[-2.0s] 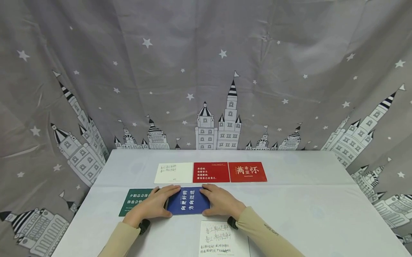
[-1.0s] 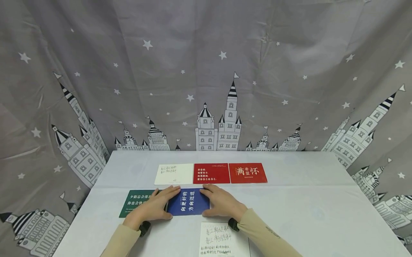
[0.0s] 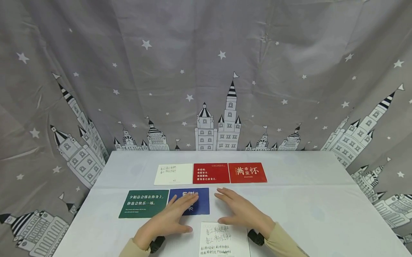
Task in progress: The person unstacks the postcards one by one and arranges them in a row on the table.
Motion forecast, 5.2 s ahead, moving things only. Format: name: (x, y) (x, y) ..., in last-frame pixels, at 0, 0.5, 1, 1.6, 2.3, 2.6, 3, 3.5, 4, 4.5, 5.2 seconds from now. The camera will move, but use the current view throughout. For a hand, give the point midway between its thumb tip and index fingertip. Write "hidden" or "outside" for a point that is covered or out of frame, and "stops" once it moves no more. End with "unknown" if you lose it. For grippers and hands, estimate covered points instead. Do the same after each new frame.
white postcard with handwriting: (225, 241) (225, 241) (225, 241) (223, 242) (224, 244) (224, 246) (226, 239) (228, 230) (230, 222) (233, 216) (234, 207)
left hand: (188, 212) (196, 221) (204, 235) (206, 250) (208, 249) (206, 255) (209, 244) (206, 232) (208, 224) (211, 217) (213, 207)
right hand: (209, 207) (217, 216) (222, 230) (225, 252) (225, 252) (226, 252) (228, 243) (232, 232) (235, 223) (237, 217) (238, 207)

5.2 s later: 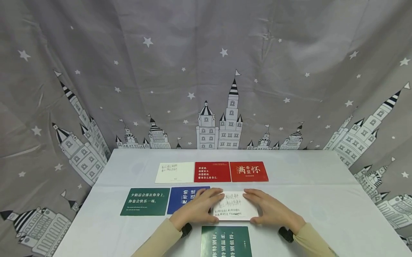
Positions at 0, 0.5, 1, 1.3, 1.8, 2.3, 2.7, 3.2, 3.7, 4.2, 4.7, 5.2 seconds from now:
white postcard with handwriting: (235, 206) (234, 201) (234, 199) stops
left hand: (214, 206) (214, 201) (214, 199) (213, 198) (213, 198) (213, 198) (208, 195) (203, 204) (201, 212) (204, 231) (207, 248) (209, 255)
right hand: (239, 206) (237, 202) (237, 199) (237, 198) unknown

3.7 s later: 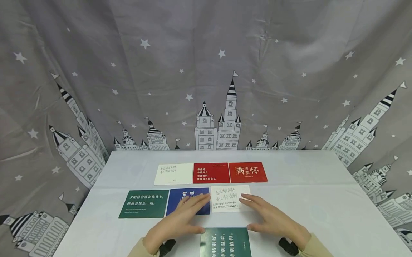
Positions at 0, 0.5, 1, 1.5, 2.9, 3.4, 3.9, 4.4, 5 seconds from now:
green postcard with three lines of sideways text: (225, 244) (225, 244) (225, 244) (225, 245) (225, 244) (231, 240) (240, 228) (249, 219) (259, 210)
left hand: (201, 213) (203, 232) (206, 249) (209, 256) (211, 251) (217, 244) (220, 228) (229, 218) (239, 209)
right hand: (235, 212) (233, 230) (230, 252) outside (226, 256) (232, 248) (243, 230) (251, 220) (260, 211)

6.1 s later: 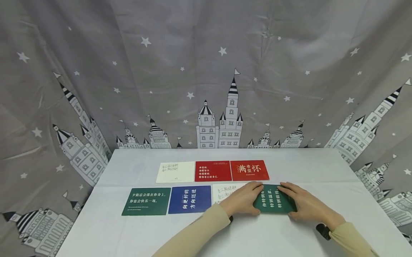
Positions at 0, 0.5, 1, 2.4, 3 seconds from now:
left hand: (254, 198) (257, 196) (259, 195) (259, 196) (250, 189)
right hand: (274, 200) (277, 198) (278, 196) (277, 195) (271, 189)

